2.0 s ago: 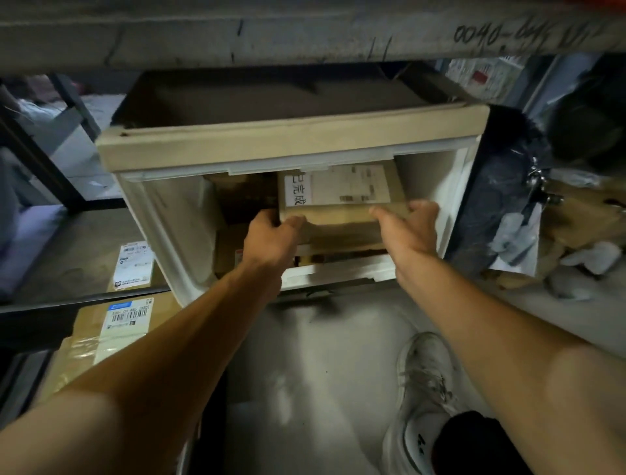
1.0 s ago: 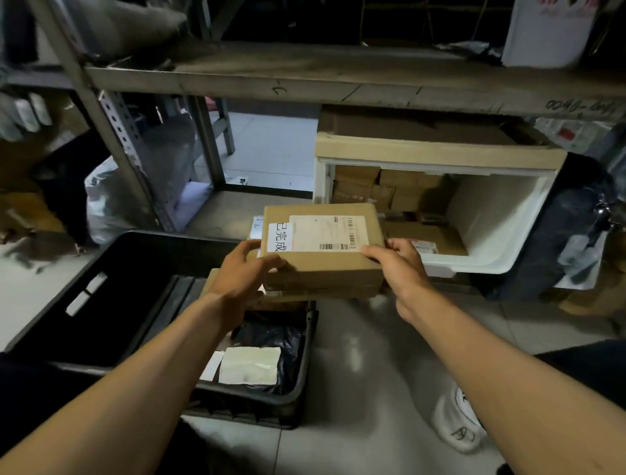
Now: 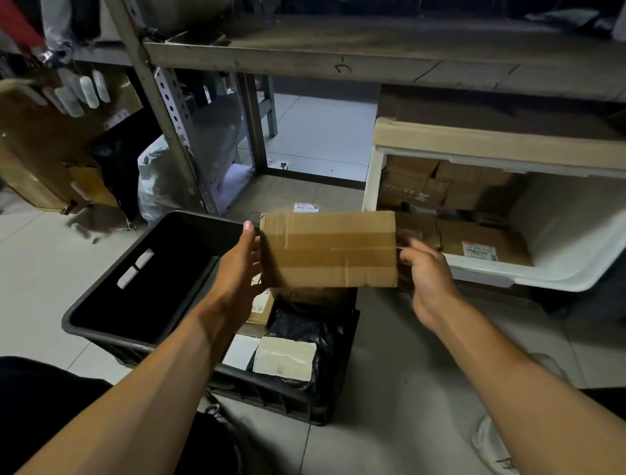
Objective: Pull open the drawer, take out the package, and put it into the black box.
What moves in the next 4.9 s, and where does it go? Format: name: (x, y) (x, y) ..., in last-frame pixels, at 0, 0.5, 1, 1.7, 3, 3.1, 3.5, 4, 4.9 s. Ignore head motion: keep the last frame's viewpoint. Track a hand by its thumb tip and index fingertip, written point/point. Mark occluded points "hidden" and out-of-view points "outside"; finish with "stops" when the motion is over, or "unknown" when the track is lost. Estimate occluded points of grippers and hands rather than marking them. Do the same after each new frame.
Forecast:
cardboard box with Chinese-character sticker: (329, 249) (336, 256) (336, 246) (334, 254) (336, 253) (336, 253) (340, 255) (332, 257) (331, 258)
left hand: (250, 223)/(276, 238) (252, 228)/(287, 241) (259, 249)/(280, 244) (263, 249)/(281, 243) (275, 237)/(283, 249) (284, 245)/(283, 250) (299, 250)/(291, 263) (296, 249)/(292, 253) (306, 245)/(312, 253)
right hand: (398, 256)/(384, 237) (402, 246)/(401, 234) (405, 253)/(406, 235) (406, 257)/(393, 254) (395, 243)/(380, 246) (394, 245)/(380, 247) (391, 230)/(380, 235) (378, 229)/(367, 239) (368, 238)/(363, 246)

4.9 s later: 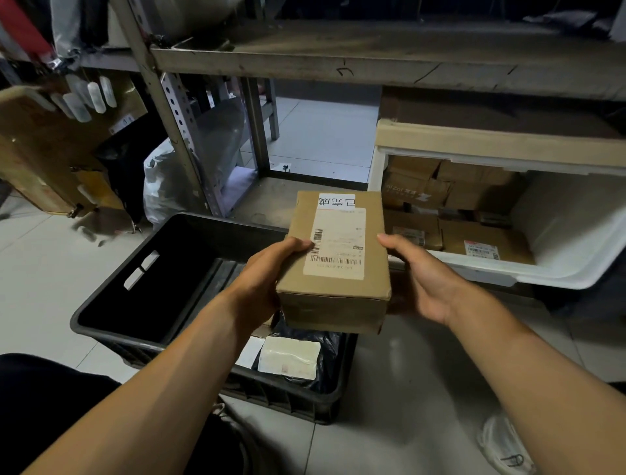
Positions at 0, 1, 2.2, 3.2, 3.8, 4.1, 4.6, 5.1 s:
cardboard box with Chinese-character sticker: (335, 257) (341, 244) (313, 250) (238, 246) (200, 262) (204, 270) (214, 270) (214, 263)
left hand: (311, 243)/(316, 252) (303, 240)/(304, 248) (266, 231)/(281, 242) (192, 236)/(211, 245) (159, 249)/(173, 259) (178, 263)/(181, 277) (211, 281)/(207, 284) (205, 276)/(200, 281)
right hand: (372, 236)/(366, 245) (391, 229)/(391, 238) (377, 232)/(357, 249) (259, 236)/(256, 242) (211, 251)/(210, 256) (207, 252)/(204, 244) (222, 273)/(231, 250) (226, 266)/(231, 245)

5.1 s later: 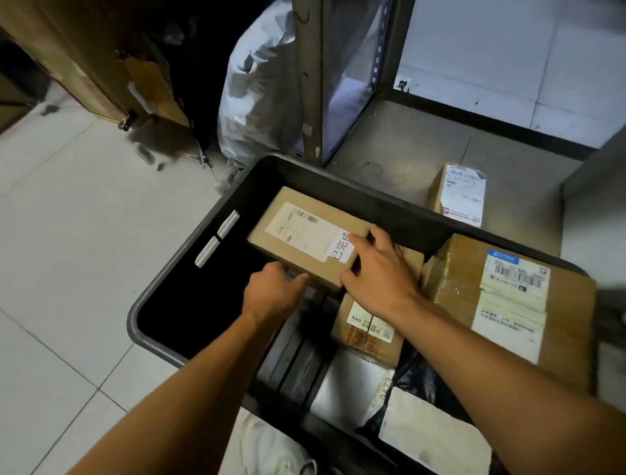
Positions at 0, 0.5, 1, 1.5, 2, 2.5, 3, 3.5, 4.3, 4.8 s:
left hand: (307, 271)/(296, 272) (458, 339)/(431, 243) outside outside outside outside outside outside outside outside/(610, 330)
right hand: (344, 266)/(351, 228) (517, 329)/(535, 252) outside outside outside outside outside outside outside outside

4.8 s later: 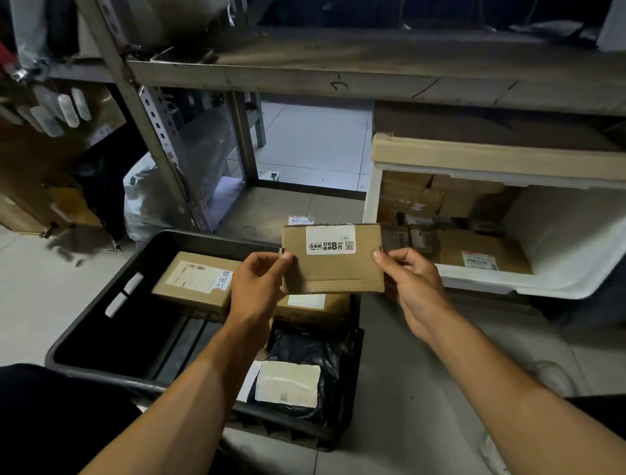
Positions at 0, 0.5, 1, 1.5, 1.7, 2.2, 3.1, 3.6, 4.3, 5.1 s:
small flat cardboard box with barcode label: (333, 259) (331, 258) (332, 266) (321, 279) (309, 282) (248, 271) (252, 299) (259, 288) (244, 286) (244, 286)
left hand: (288, 254)/(285, 256) (273, 280)/(283, 258) (287, 263)/(287, 258) (277, 277)/(277, 271) (267, 283)/(266, 275) (203, 272)/(201, 269) (240, 323)/(228, 311) (245, 319)/(233, 298) (313, 275)/(295, 246) (462, 260)/(438, 235)
right hand: (369, 251)/(375, 259) (378, 282)/(373, 254) (370, 261)/(375, 271) (353, 291)/(353, 283) (338, 293)/(341, 283) (274, 280)/(279, 272) (252, 303)/(254, 280) (259, 298)/(258, 275) (334, 305)/(340, 266) (495, 259)/(510, 250)

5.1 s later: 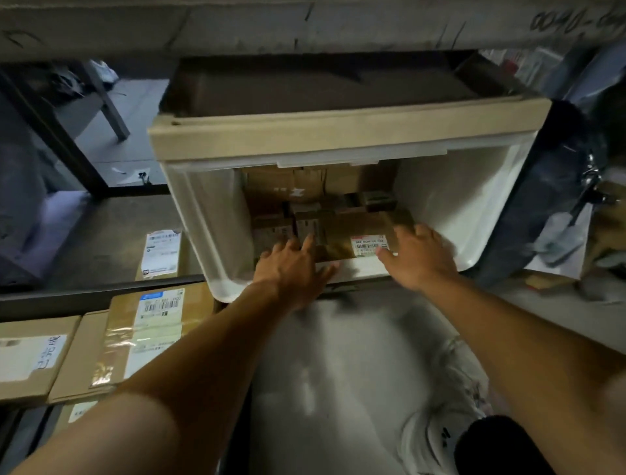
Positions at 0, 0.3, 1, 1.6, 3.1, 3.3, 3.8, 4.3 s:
long flat cardboard box with barcode label: (367, 235) (368, 235) (330, 230) (304, 295) (225, 375) (220, 376) (222, 373) (215, 383)
left hand: (338, 261)/(313, 231) (343, 244)/(327, 242) (305, 232)/(291, 224) (249, 313)/(224, 296) (101, 408)/(108, 394) (100, 410)/(86, 419) (103, 441)/(105, 395) (104, 426)/(107, 395)
right hand: (378, 248)/(394, 231) (379, 245)/(400, 222) (357, 220)/(372, 207) (350, 308)/(365, 270) (318, 363)/(314, 358) (319, 357)/(320, 354) (334, 384)/(309, 344) (308, 373)/(310, 368)

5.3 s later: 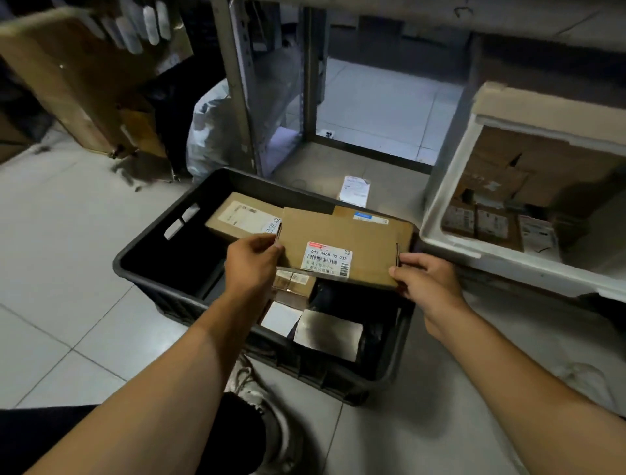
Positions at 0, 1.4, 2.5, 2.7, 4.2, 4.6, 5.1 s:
long flat cardboard box with barcode label: (339, 249) (259, 217) (244, 210) stops
small box with check-marked white label: (539, 238) (539, 238) (539, 238) (539, 238) (547, 234) (583, 204) (540, 219)
left hand: (278, 244)/(284, 237) (239, 216)/(233, 209) (328, 230)/(318, 202) (398, 234)/(391, 199) (520, 244)/(510, 231) (536, 226)/(515, 237) (535, 237)/(525, 236)
right hand: (389, 272)/(392, 256) (266, 230)/(275, 216) (353, 229)/(363, 194) (428, 242)/(444, 206) (520, 238)/(548, 226) (559, 234)/(592, 203) (521, 268)/(546, 203)

